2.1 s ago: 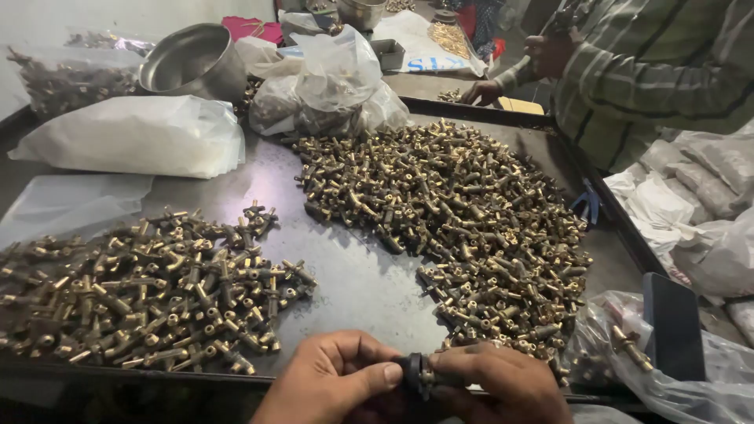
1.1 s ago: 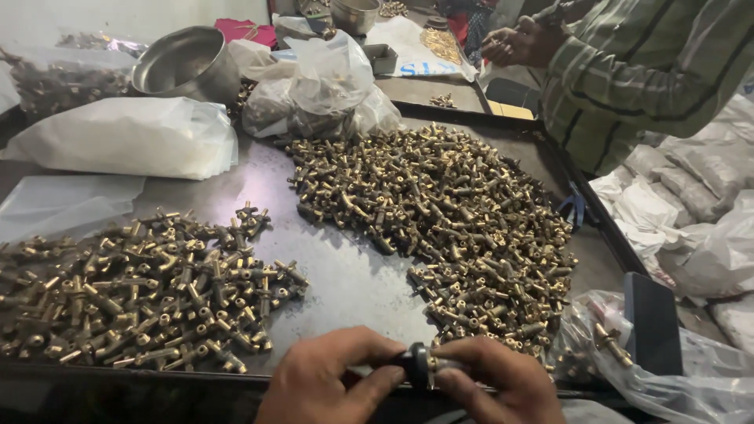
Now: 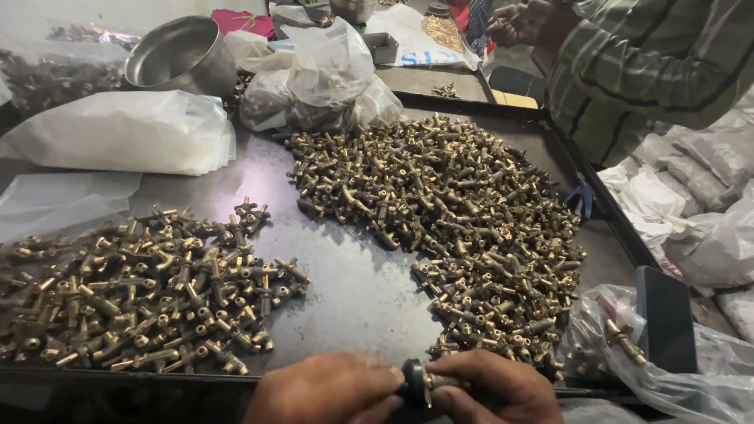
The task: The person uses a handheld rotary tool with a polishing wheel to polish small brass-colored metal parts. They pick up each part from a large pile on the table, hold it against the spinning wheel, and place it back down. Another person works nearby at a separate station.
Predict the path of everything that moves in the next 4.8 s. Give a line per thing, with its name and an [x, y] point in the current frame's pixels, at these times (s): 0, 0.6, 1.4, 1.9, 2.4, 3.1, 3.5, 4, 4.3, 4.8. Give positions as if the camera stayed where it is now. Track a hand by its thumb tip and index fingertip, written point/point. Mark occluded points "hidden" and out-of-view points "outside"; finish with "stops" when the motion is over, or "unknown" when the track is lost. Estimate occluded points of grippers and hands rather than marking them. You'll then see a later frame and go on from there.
black round thread gauge: [412, 385] [422, 371] [418, 398] [422, 412] [414, 412] [427, 409] [414, 415] [427, 412] [430, 414] [433, 417]
brass cross-shaped fitting: [441, 382] [443, 376] [448, 398] [452, 414] [439, 418] [459, 408] [446, 423] [458, 410] [461, 410] [467, 414]
left hand: [387, 405]/[389, 378] [391, 400]/[401, 380] [392, 415]/[393, 387] outside/[400, 409] [388, 411]/[395, 393] outside/[397, 407] [387, 411]/[392, 368] [394, 419]/[399, 403] outside/[403, 418] outside
right hand: [445, 395]/[441, 372] [453, 376]/[439, 375] [452, 415]/[446, 388] outside/[442, 404] outside/[450, 404] [460, 420]/[455, 395] outside/[449, 406] [462, 423]/[459, 401] [464, 421]/[458, 401] outside/[467, 405]

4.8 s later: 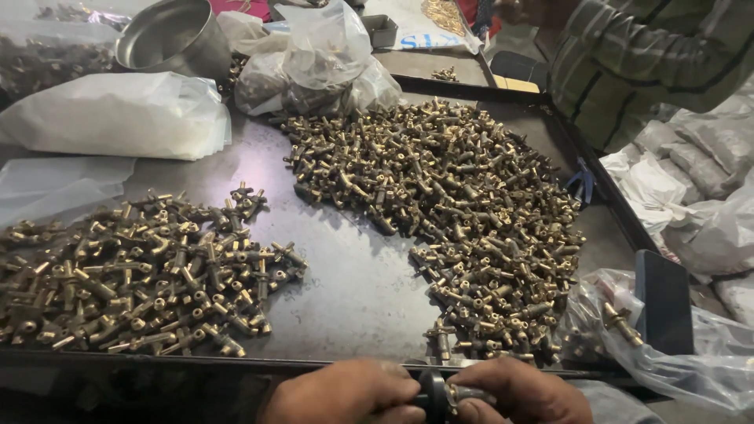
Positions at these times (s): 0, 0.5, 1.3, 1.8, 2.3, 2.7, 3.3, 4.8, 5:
brass cross-shaped fitting: [464, 395] [449, 407] [477, 403] [453, 412] [463, 394] [449, 407] [465, 392] [453, 389] [456, 386]
left hand: outside/[409, 416] [399, 398]/[405, 392] [404, 415]/[418, 398] [404, 416]/[405, 404] [400, 423]/[408, 401] [396, 408]/[403, 395] [406, 423]/[410, 393] [396, 402]/[402, 376] [402, 422]/[409, 398]
right hand: [467, 405]/[464, 386] [470, 422]/[452, 398] [476, 409]/[471, 388] [473, 409]/[462, 386] [463, 407]/[456, 382] [468, 423]/[453, 392] [468, 403]/[462, 382] [453, 402]/[450, 379] [462, 392]/[444, 387]

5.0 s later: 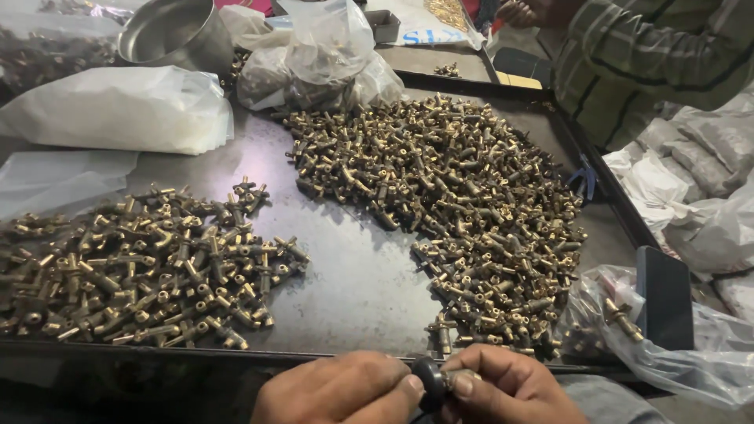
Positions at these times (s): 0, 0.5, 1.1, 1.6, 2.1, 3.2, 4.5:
black round thread gauge: [428, 385] [417, 397] [421, 386] [407, 389] [416, 368] [384, 329] [421, 307]
brass cross-shaped fitting: [456, 379] [439, 400] [453, 382] [432, 388] [447, 367] [520, 287] hidden
left hand: [403, 413]/[409, 390] [390, 397]/[400, 384] [398, 416]/[401, 388] [385, 390]/[398, 367] [383, 398]/[392, 374] [368, 348]/[361, 332] [403, 323]/[403, 302]
right hand: [462, 385]/[444, 380] [445, 411]/[446, 386] [458, 385]/[443, 380] [435, 397]/[436, 373] [448, 373]/[435, 361] [546, 268]/[531, 271] [475, 308]/[467, 290]

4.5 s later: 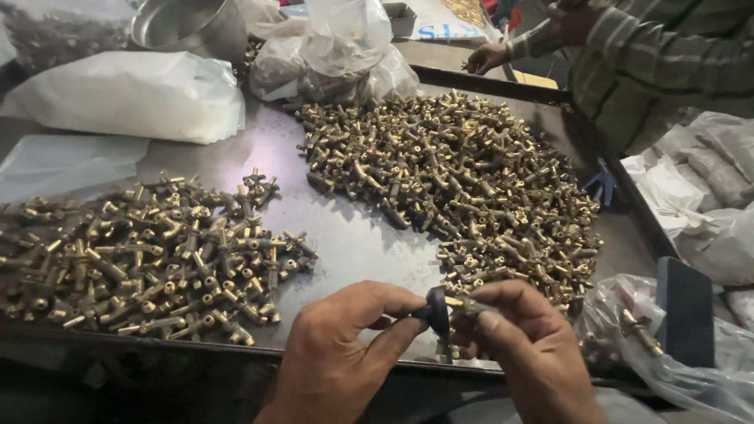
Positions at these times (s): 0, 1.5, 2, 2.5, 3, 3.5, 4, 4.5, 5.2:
black round thread gauge: [436, 311] [396, 391] outside outside outside [407, 301] [397, 288] [344, 272] [346, 281]
brass cross-shaped fitting: [470, 307] [418, 389] [478, 390] outside [485, 417] [432, 308] [417, 289] [386, 192] hidden
left hand: [417, 326]/[418, 305] [376, 386]/[385, 377] outside outside outside [388, 314]/[391, 295] [383, 299]/[383, 285] [331, 287]/[328, 265] [336, 292]/[332, 270]
right hand: [488, 314]/[480, 294] [437, 400]/[438, 382] [497, 397]/[475, 382] outside/[564, 418] outside/[487, 416] [443, 309]/[430, 302] [423, 283]/[420, 296] [373, 206]/[386, 192] [384, 225]/[399, 218]

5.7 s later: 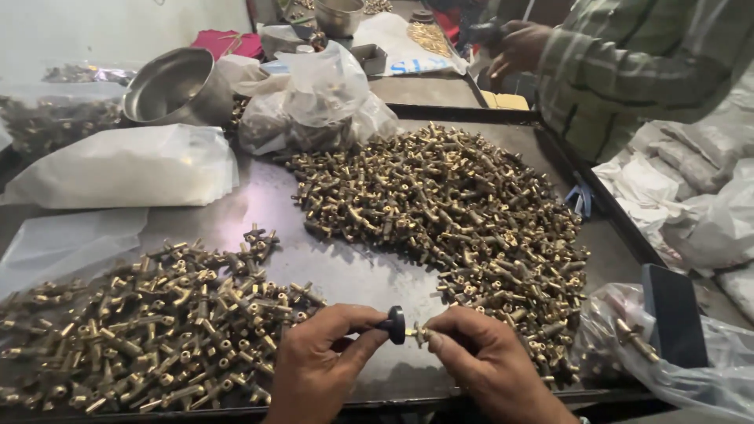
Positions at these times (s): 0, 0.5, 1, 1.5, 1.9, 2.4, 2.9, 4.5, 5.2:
black round thread gauge: [395, 325] [420, 351] [434, 354] [437, 359] [415, 356] [421, 349] [426, 362] [382, 353] [406, 338]
brass cross-shaped fitting: [422, 334] [439, 351] [446, 356] [452, 360] [433, 355] [434, 348] [441, 364] [391, 260] [391, 260]
left hand: [383, 336]/[382, 319] [406, 360]/[408, 346] [408, 362]/[422, 351] [423, 374]/[417, 354] [398, 361]/[398, 354] [406, 362]/[407, 348] [394, 369]/[409, 358] [366, 362]/[370, 356] [391, 356]/[395, 343]
right hand: [435, 343]/[428, 342] [448, 363]/[444, 350] [456, 356]/[444, 363] [464, 369]/[452, 362] [449, 365]/[439, 353] [447, 359]/[438, 350] [448, 360]/[437, 366] [425, 259]/[438, 259] [454, 328]/[441, 325]

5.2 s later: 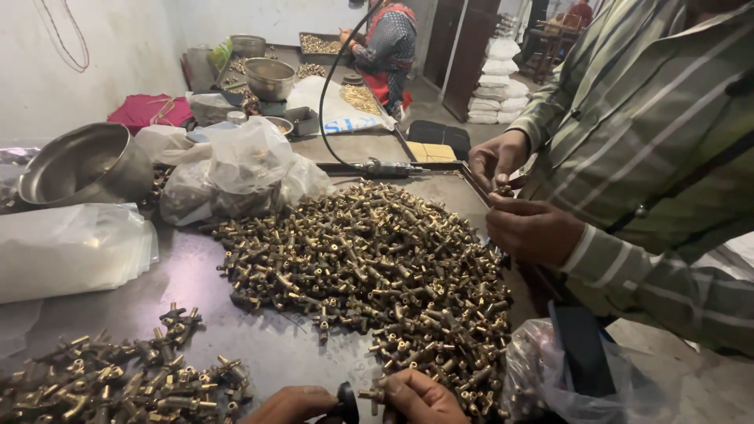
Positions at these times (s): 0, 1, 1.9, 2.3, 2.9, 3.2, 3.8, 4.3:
black round thread gauge: [346, 403] [359, 411] [355, 417] [358, 420] [356, 422] [338, 401] [335, 407] [333, 396]
brass cross-shaped fitting: [377, 397] [377, 413] [375, 418] [379, 418] [382, 415] [393, 383] hidden hidden
left hand: outside/[335, 410] outside/[345, 399] [335, 419]/[337, 414] outside/[342, 413] outside/[341, 412] [330, 415]/[326, 402] [321, 423]/[318, 406] [323, 413]/[319, 405]
right hand: [392, 387]/[381, 384] [390, 408]/[385, 406] [384, 421]/[380, 411] outside/[384, 415] outside/[380, 415] [391, 385]/[386, 391] [321, 343]/[338, 324] [321, 357]/[332, 337]

